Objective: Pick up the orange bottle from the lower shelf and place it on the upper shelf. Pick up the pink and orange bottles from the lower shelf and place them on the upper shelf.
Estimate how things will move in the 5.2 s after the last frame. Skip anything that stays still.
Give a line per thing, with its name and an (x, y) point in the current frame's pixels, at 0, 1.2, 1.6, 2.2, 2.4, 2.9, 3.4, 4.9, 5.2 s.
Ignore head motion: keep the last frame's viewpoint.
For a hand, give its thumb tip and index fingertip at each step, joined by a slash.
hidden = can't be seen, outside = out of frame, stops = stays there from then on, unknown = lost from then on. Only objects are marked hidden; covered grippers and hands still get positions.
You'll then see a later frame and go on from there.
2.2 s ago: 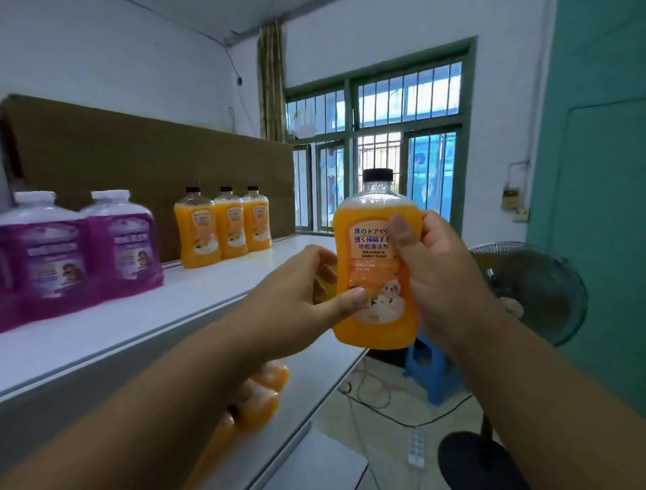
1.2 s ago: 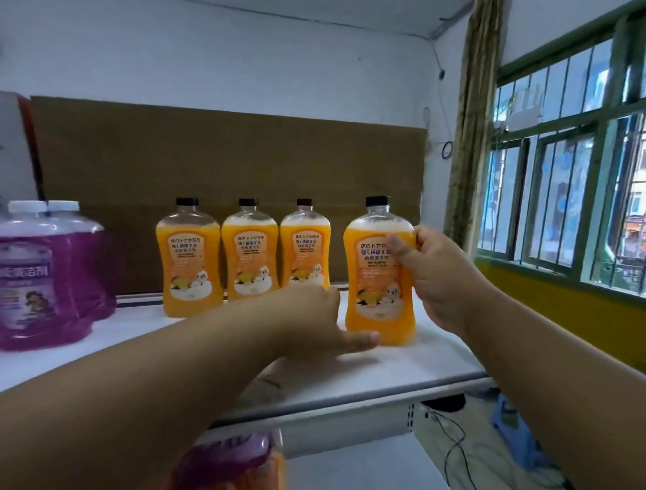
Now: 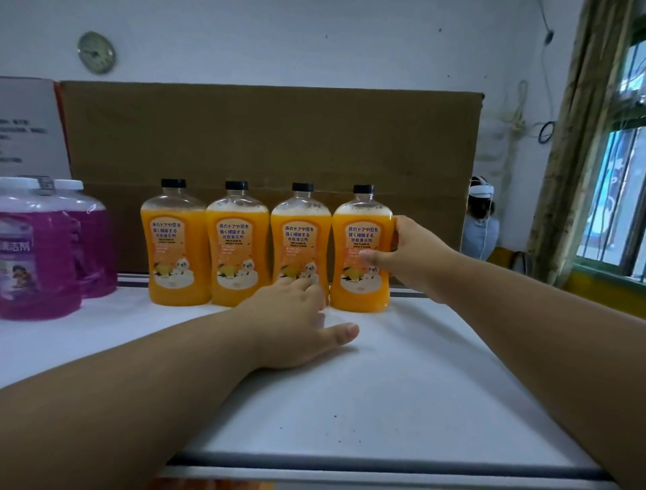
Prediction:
pink bottle with white cap: (202, 460) (202, 460) (202, 460) (228, 447) (207, 445) outside outside outside outside
left hand: (362, 329)/(329, 302) outside outside (220, 483)/(205, 429) (209, 489)/(175, 437) outside outside outside outside
right hand: (354, 251)/(366, 230) outside outside outside/(244, 480) outside/(239, 479) outside/(275, 466) outside outside outside

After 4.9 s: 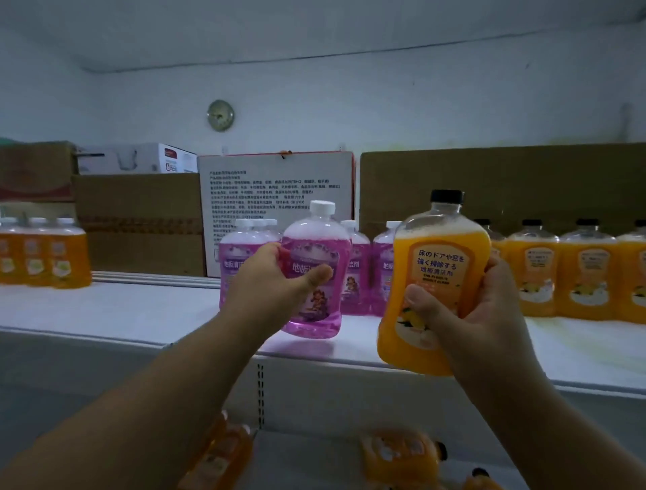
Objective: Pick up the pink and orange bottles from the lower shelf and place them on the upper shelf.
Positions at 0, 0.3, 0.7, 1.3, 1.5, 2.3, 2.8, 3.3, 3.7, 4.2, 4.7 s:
pink bottle with white cap: (315, 273) (301, 282) (300, 282) (300, 276) (299, 276) (288, 286) stops
orange bottle with black cap: (434, 288) (385, 280) (377, 289) (377, 288) (379, 287) (568, 290) outside outside outside outside outside
left hand: (332, 269)/(307, 258) (314, 277)/(288, 262) (312, 289)/(306, 222) (306, 286)/(302, 225) (306, 286)/(298, 223) (580, 327)/(551, 292) outside outside outside outside outside
right hand: (417, 296)/(453, 254) (357, 283)/(405, 246) (347, 288)/(392, 256) (348, 290)/(388, 259) (350, 290)/(389, 259) (561, 293)/(584, 260) outside outside outside outside outside

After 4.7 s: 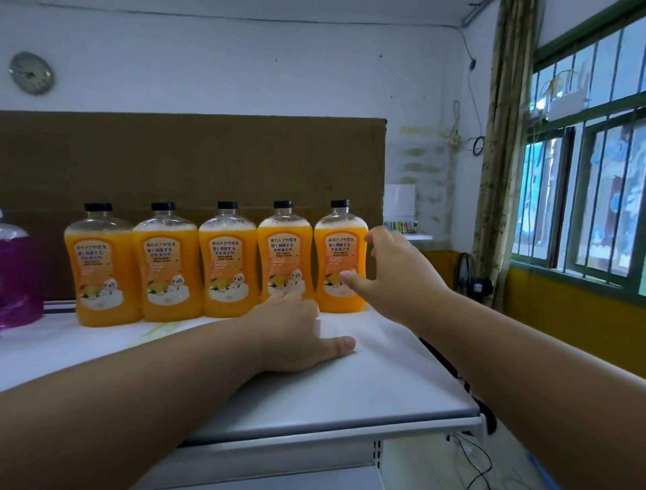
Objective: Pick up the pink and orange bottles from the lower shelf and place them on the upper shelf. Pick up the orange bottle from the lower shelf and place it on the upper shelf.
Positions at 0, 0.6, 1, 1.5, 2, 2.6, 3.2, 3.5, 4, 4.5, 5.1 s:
orange bottle with black cap: outside outside outside outside outside outside outside outside outside outside (73, 287)
left hand: (359, 345)/(318, 322) outside/(72, 484) outside outside outside outside outside outside unknown
right hand: (337, 272)/(361, 239) outside outside outside outside outside outside outside outside unknown

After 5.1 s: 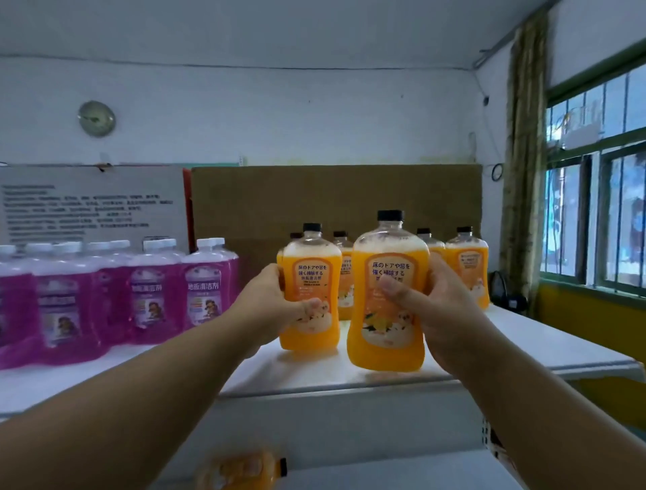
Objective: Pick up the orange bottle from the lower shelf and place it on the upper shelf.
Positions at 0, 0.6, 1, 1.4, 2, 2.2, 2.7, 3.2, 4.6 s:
orange bottle with black cap: (310, 291) (300, 289) (300, 287) (300, 285) stops
orange bottle with black cap: (388, 296) (368, 297) (368, 298) (368, 294) (351, 282) (351, 283) (348, 283) (346, 269) (346, 269)
left hand: (321, 297)/(298, 273) (305, 297)/(285, 275) (305, 296)/(281, 274) (306, 290)/(277, 279) (354, 349)/(331, 339) (354, 350)/(333, 340) (354, 348)/(333, 338) (339, 392)/(322, 381) outside/(227, 459)
right hand: (383, 279)/(388, 258) (355, 284)/(364, 260) (356, 311)/(369, 266) (356, 309)/(374, 274) (343, 292)/(362, 279) (342, 293)/(364, 276) (348, 292)/(365, 276) (333, 362)/(342, 304) outside/(261, 452)

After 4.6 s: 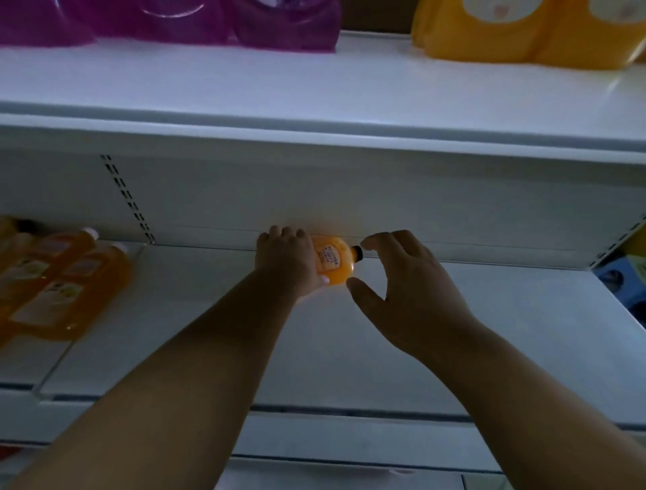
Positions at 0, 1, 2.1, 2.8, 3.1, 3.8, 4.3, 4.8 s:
orange bottle with black cap: (323, 261) outside hidden hidden outside outside outside outside
clear amber bottle with white cap: (73, 294) (66, 293) outside hidden hidden hidden outside outside
left hand: (327, 276)/(298, 240) outside unknown
right hand: (348, 283)/(361, 244) (37, 287)/(113, 265) outside/(56, 432) unknown

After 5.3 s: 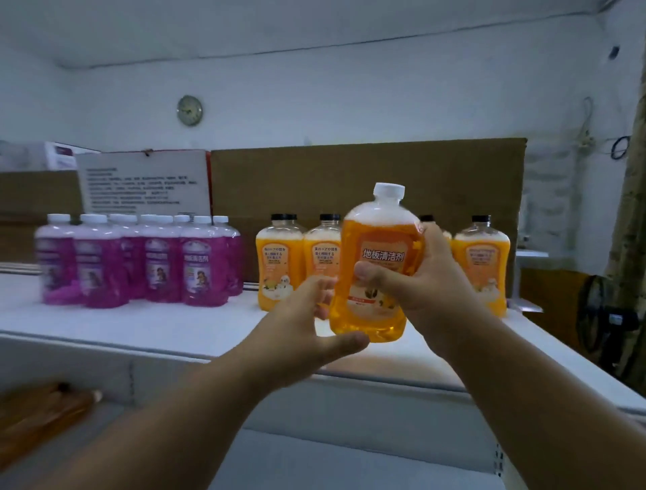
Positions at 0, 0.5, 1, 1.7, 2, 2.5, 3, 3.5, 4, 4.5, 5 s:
clear amber bottle with white cap: (376, 266) outside outside outside outside outside outside outside stops
left hand: (369, 336)/(346, 280) outside outside outside outside outside outside outside outside outside outside
right hand: (354, 265)/(387, 225) outside outside outside outside outside outside outside outside outside outside

